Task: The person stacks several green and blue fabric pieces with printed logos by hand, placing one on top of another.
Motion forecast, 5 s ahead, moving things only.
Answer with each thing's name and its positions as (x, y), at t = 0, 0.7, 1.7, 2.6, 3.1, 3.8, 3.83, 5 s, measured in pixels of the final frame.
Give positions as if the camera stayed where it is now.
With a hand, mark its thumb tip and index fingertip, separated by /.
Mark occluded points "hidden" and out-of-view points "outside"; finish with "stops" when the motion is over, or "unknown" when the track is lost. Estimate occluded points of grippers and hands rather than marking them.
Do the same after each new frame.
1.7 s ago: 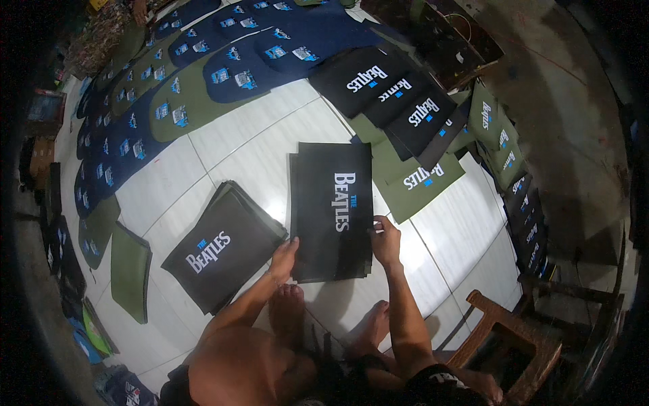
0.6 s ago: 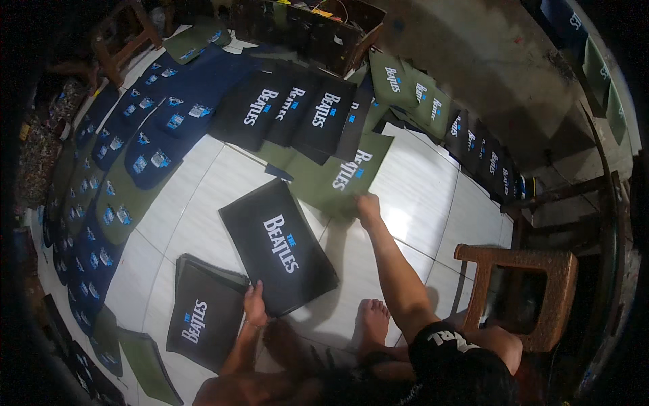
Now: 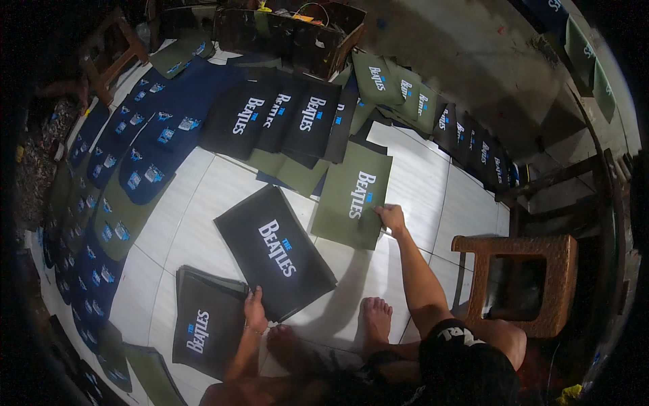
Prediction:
green Beatles-print fabric piece: (352, 195) (354, 203) (276, 255) (273, 256) (278, 254) (291, 293) (291, 293) hidden
dark grey Beatles-print fabric piece: (341, 126) (341, 126) (341, 126) (337, 127) (366, 170) (267, 227) (267, 227) (278, 253)
right hand: (375, 208)/(378, 215) (383, 215)/(378, 210) (300, 250)/(298, 241) (335, 142)/(338, 144) (394, 188)/(392, 186) (308, 232)/(302, 224) (307, 232)/(302, 223) (356, 171)/(357, 177)

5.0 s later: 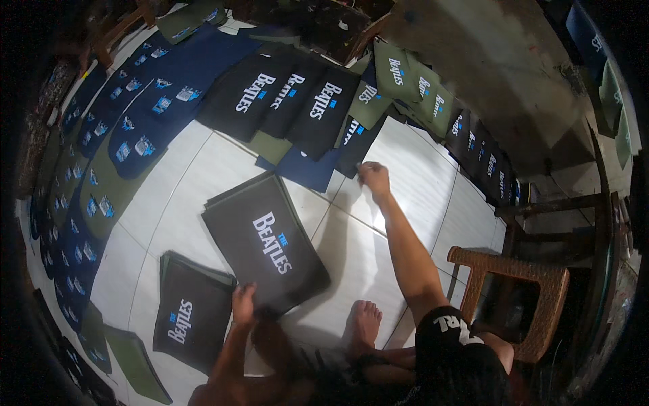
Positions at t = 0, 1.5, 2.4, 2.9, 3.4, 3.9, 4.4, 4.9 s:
black Beatles-print fabric piece: (358, 145) (265, 253) (267, 252) (270, 250) (268, 249) (267, 250) (268, 251) (274, 252)
black Beatles-print fabric piece: (322, 110) (322, 110) (318, 112) (326, 116) (318, 121) (321, 122) (354, 165) (424, 169)
navy Beatles-print fabric piece: (307, 168) (307, 168) (307, 168) (308, 168) (300, 169) (296, 164) (337, 216) (419, 224)
black Beatles-print fabric piece: (287, 99) (287, 99) (287, 99) (287, 99) (287, 99) (287, 99) (310, 143) (323, 155)
black Beatles-print fabric piece: (244, 96) (244, 96) (244, 96) (244, 96) (244, 96) (244, 96) (266, 130) (279, 141)
left hand: (253, 285)/(254, 279) (246, 276)/(258, 275) (253, 300)/(250, 289) (255, 295)/(256, 289) (247, 290)/(253, 283) (253, 298)/(252, 287) (253, 288)/(258, 282) (253, 283)/(258, 279)
right hand: (360, 164)/(360, 171) (302, 263)/(306, 249) (332, 119)/(346, 125) (340, 130)/(346, 136) (327, 135)/(337, 143) (328, 130)/(339, 138) (375, 178)/(372, 176) (450, 172)/(450, 169)

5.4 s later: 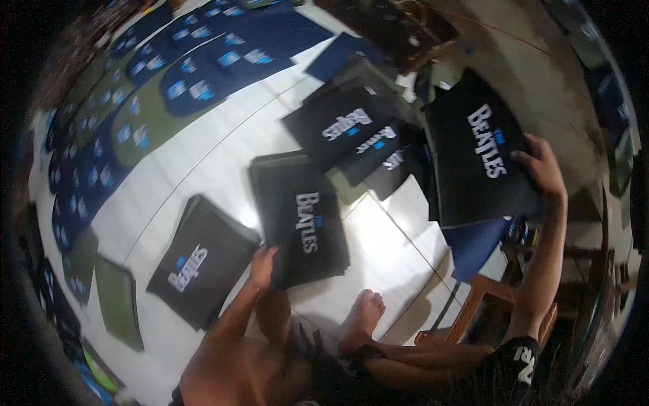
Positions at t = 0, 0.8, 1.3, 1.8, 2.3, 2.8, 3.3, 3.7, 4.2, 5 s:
black Beatles-print fabric piece: (302, 223) (271, 210) (276, 202) (303, 226) hidden hidden hidden hidden hidden hidden
black Beatles-print fabric piece: (481, 152) (322, 240) (332, 257) (392, 245) (349, 201) (319, 232) (298, 216) (299, 216) (306, 222) hidden
navy Beatles-print fabric piece: (475, 244) (331, 305) (340, 315) (405, 307) (361, 301) (330, 294) (324, 280) (362, 250) (384, 177) (302, 223)
dark grey Beatles-print fabric piece: (391, 173) (391, 173) (391, 173) (391, 173) (391, 173) (391, 173) (391, 173) (391, 173) (397, 169) (403, 166)
left hand: (274, 248)/(277, 246) (263, 233)/(282, 243) (271, 232)/(285, 244) (269, 228)/(281, 245) (273, 234)/(285, 240) (273, 235)/(282, 242) (282, 242)/(283, 245) (283, 242)/(283, 242) (281, 246)/(283, 243) (275, 248)/(276, 245)
right hand: (516, 153)/(518, 137) (347, 252)/(345, 242) (365, 268)/(359, 260) (427, 246)/(416, 233) (398, 211)/(394, 189) (346, 240)/(345, 235) (331, 238)/(344, 236) (389, 264)/(383, 261) (420, 186)/(414, 170) (407, 172)/(409, 182)

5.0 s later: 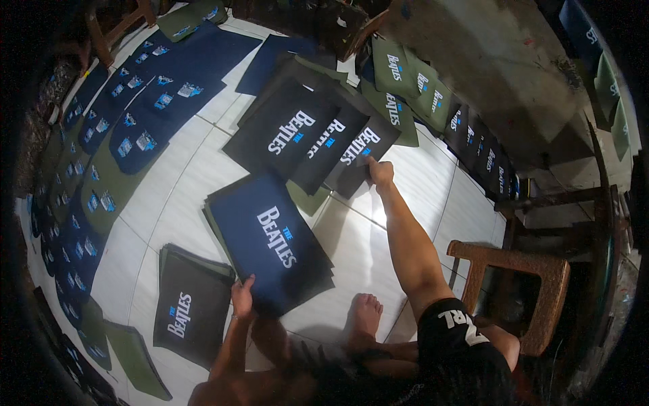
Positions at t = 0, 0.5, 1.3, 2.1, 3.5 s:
stack of Beatles-print fabric pieces: (269, 244) (265, 244) (260, 245) (252, 249) (267, 243)
navy Beatles-print fabric piece: (272, 244) (268, 244) (263, 245) (244, 252) hidden
black Beatles-print fabric piece: (328, 148) (321, 148) (288, 122) (282, 216) (270, 247)
dark grey Beatles-print fabric piece: (360, 154) (359, 129) hidden (253, 141) hidden
green Beatles-print fabric piece: hidden hidden (328, 123) (328, 123) (410, 148)
right hand: (365, 159)/(371, 169) (350, 136)/(345, 144) (302, 120)/(317, 123) (328, 201)/(324, 195) (420, 127)/(422, 110)

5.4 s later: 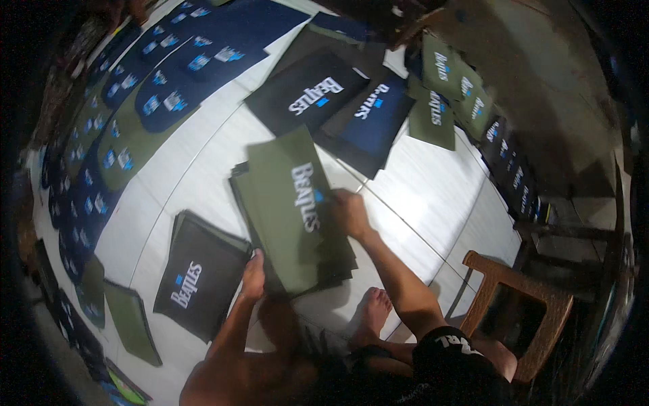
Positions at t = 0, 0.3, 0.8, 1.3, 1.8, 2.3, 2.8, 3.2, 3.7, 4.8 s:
green Beatles-print fabric piece: (296, 203) (285, 230) (292, 230) (285, 230) (244, 214) hidden hidden hidden hidden hidden
navy Beatles-print fabric piece: (367, 120) (367, 120) (367, 112) (413, 129) (297, 198) (295, 229) (293, 228) (291, 227) (295, 227) (273, 254)
black Beatles-print fabric piece: (306, 96) (306, 96) (306, 96) (306, 96) (306, 96) (306, 96) (308, 98) (315, 94) (353, 107) (306, 229)
left hand: (255, 250)/(267, 252) (263, 256)/(267, 254) (268, 257)/(271, 255) (259, 253)/(266, 254) (253, 239)/(267, 252) (269, 250)/(269, 252) (264, 260)/(266, 260) (265, 255)/(268, 257) (270, 252)/(272, 257) (260, 241)/(275, 242)
right hand: (331, 204)/(328, 197) (336, 196)/(343, 192) (377, 121)/(389, 128) (437, 122)/(439, 113) (350, 208)/(352, 191) (378, 146)/(382, 152) (351, 103)/(365, 113) (359, 97)/(367, 101) (377, 117)/(386, 115) (358, 211)/(357, 207)

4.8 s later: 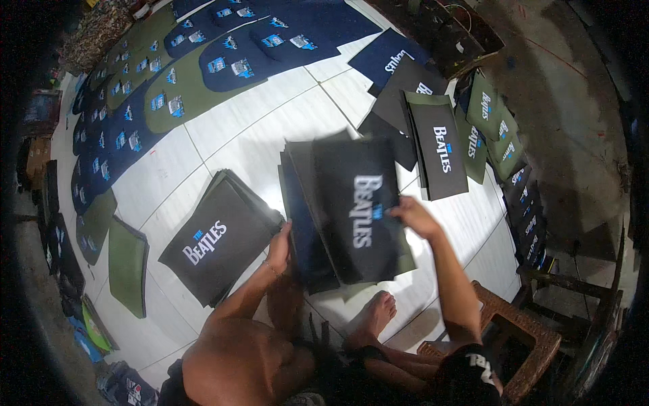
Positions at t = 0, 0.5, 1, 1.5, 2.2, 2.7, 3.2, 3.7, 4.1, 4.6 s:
black Beatles-print fabric piece: (355, 210) (338, 219) (335, 211) (333, 217) (336, 215) (328, 217) hidden hidden hidden hidden
dark grey Beatles-print fabric piece: (439, 148) (439, 148) (439, 148) (442, 146) (441, 139) (421, 139) (334, 214) (339, 217) stops
dark grey Beatles-print fabric piece: (402, 96) (402, 96) (402, 96) (402, 96) (402, 96) (402, 96) (402, 96) (415, 99) (405, 119) (413, 127)
left hand: (289, 220)/(301, 226) (284, 214)/(296, 227) (283, 215)/(286, 230) (297, 233)/(297, 235) (299, 235)/(303, 239) (293, 231)/(296, 243) (275, 221)/(291, 226) (294, 232)/(293, 239) (293, 241)/(291, 244) (299, 236)/(296, 239)
right hand: (391, 213)/(390, 210) (366, 226)/(368, 222) (354, 217)/(361, 213) (419, 176)/(429, 170) (450, 157)/(466, 154) (446, 162)/(444, 151) (364, 235)/(364, 228) (384, 147)/(399, 133) (401, 162)/(417, 155) (423, 147)/(424, 142)

